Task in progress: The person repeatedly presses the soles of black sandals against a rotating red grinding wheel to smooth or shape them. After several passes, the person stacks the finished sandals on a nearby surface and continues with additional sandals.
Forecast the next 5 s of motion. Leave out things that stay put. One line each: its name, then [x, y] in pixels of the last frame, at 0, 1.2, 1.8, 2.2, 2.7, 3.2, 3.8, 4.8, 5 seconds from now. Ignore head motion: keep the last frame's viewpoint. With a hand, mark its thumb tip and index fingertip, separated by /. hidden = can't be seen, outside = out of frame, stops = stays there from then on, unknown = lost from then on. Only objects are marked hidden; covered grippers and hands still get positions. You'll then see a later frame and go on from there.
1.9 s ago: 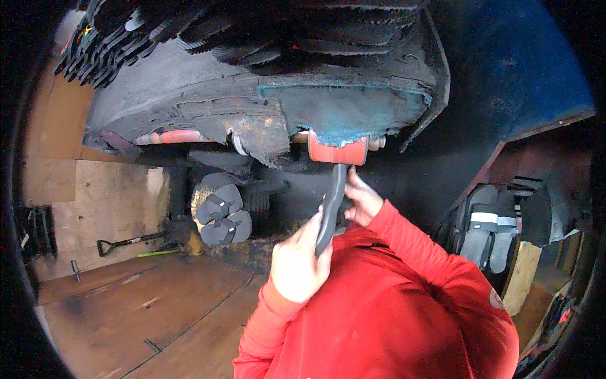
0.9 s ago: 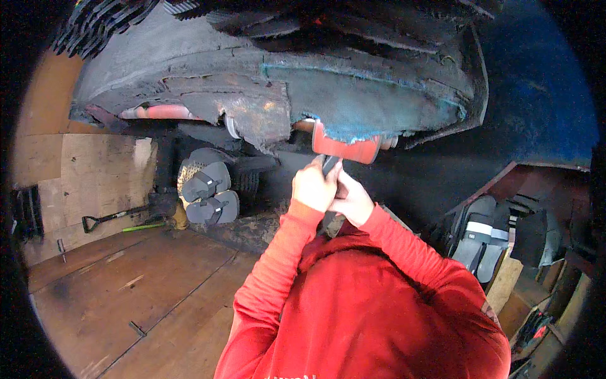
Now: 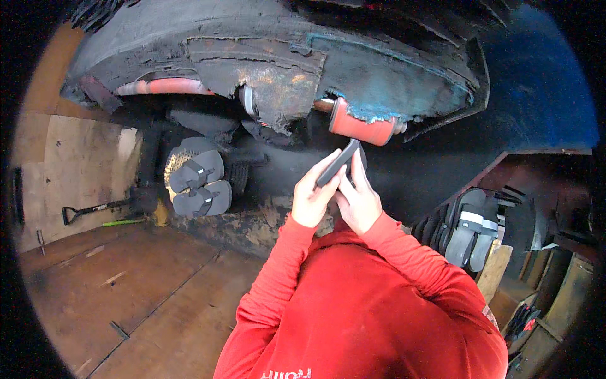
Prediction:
black sandal: [339, 165] [53, 182] hidden hidden hidden hidden hidden hidden hidden
black sandal: [197, 171] [197, 171] [197, 171] [197, 171] [197, 171] [191, 173] [299, 188] [350, 162] [346, 159]
left hand: [337, 176]/[334, 153] [71, 285]/[56, 266] unknown
right hand: [339, 194]/[333, 164] [311, 254]/[313, 238] unknown

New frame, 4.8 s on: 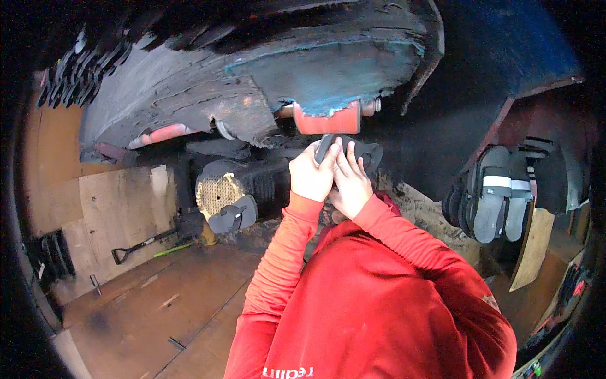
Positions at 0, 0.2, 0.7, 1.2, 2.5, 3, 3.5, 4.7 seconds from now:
black sandal: [343, 154] [334, 153] [308, 176] [319, 156] [315, 208] [327, 158] [335, 159] [321, 175]
left hand: [335, 147]/[327, 141] [332, 152]/[323, 140] [309, 197]/[292, 177] [319, 172]/[305, 147] [298, 266]/[285, 248] [336, 154]/[321, 163] [340, 158]/[327, 148] [316, 198]/[305, 178]
right hand: [325, 189]/[325, 151] [324, 188]/[321, 154] [336, 175]/[336, 148] [337, 142]/[330, 135] [331, 195]/[341, 138] [322, 207]/[321, 164] [339, 191]/[332, 164] [351, 164]/[358, 148]

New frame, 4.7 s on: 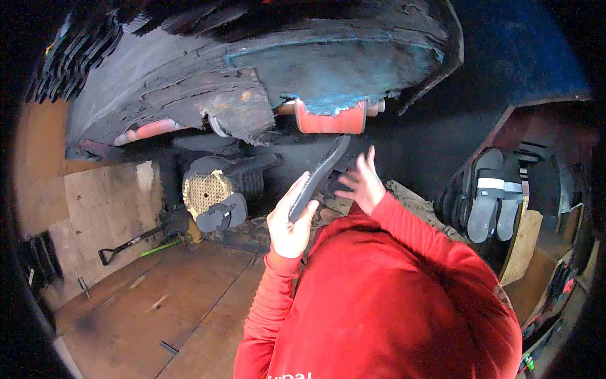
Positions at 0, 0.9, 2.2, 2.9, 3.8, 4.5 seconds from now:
black sandal: [320, 175] [309, 187] [326, 201] [341, 195] [329, 162] [323, 164]
left hand: [313, 199]/[302, 178] [306, 223]/[294, 203] [341, 177]/[320, 145] [346, 196]/[329, 154] [338, 147]/[322, 155] [333, 158]/[313, 151]
right hand: [346, 164]/[353, 147] [332, 168]/[340, 143] [330, 158]/[328, 140] [339, 166]/[336, 132] [319, 203]/[323, 148] [314, 208]/[319, 158]

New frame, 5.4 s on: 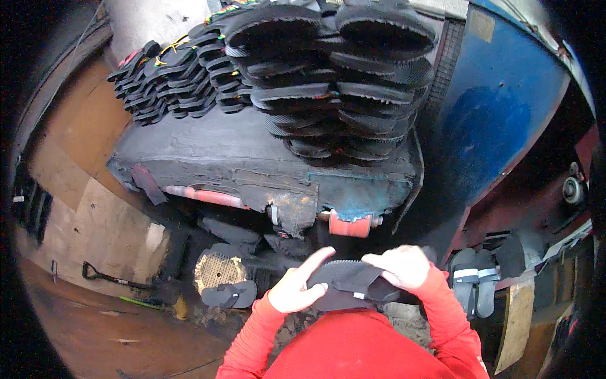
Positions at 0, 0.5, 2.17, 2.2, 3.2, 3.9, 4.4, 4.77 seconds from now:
black sandal: [348, 284] [366, 267] hidden hidden hidden hidden hidden hidden
black sandal: [229, 295] [229, 295] [262, 292] [265, 291] [336, 255] [335, 257] [335, 254] [319, 270]
left hand: [325, 277]/[327, 246] [272, 270]/[299, 218] [261, 300]/[262, 288] [267, 298]/[265, 287] [344, 249]/[338, 244] [344, 253]/[334, 247] [342, 259]/[334, 247] [310, 291]/[305, 274]
right hand: [384, 269]/[368, 255] [472, 262]/[444, 250] [333, 319]/[333, 315] [330, 318]/[331, 309] [330, 281]/[341, 244] [330, 280]/[331, 256] [328, 280]/[331, 255] [336, 286]/[351, 254]

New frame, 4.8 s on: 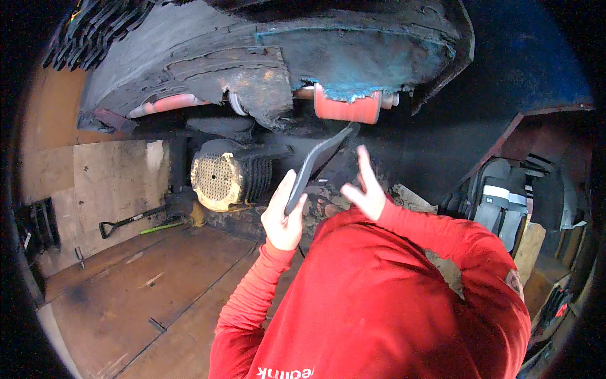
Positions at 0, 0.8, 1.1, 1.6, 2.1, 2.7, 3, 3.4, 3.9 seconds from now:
black sandal: [315, 163] [318, 169] [326, 160] [321, 156] [318, 171] [323, 189] [327, 184] [330, 193] [332, 185]
left hand: [302, 197]/[293, 176] [328, 192]/[313, 155] [331, 168]/[320, 137] [321, 182]/[319, 137] [304, 219]/[303, 167] [300, 255]/[298, 204] [315, 239]/[314, 185] [306, 260]/[302, 224] [348, 161]/[338, 133]
right hand: [338, 186]/[356, 141] [331, 141]/[323, 127] [338, 140]/[326, 141] [336, 139]/[329, 138] [335, 149]/[343, 128] [339, 162]/[351, 131] [344, 153]/[353, 123] [343, 182]/[364, 128] [334, 185]/[346, 132]

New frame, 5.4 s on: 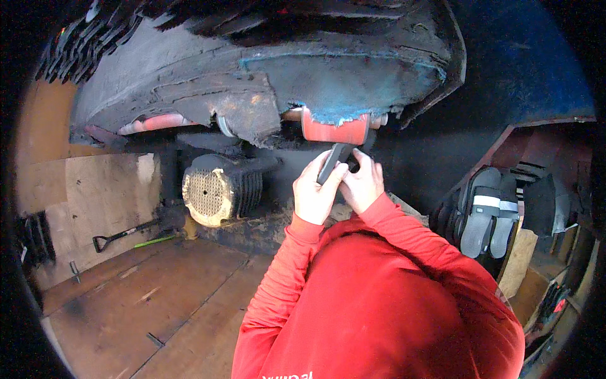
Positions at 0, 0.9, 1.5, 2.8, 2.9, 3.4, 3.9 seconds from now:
black sandal: [336, 163] [319, 177] [330, 161] [320, 205] [318, 211] [325, 189] [318, 210]
left hand: [339, 165]/[331, 152] [313, 197]/[303, 175] [331, 165]/[322, 154] [307, 255]/[302, 226] [303, 263]/[298, 235] [315, 229]/[305, 207] [330, 166]/[324, 159]
right hand: [336, 175]/[335, 156] [340, 185]/[352, 161] [340, 148]/[338, 146] [336, 171]/[330, 153] [334, 175]/[331, 153] [323, 198]/[342, 149] [317, 215]/[315, 165]

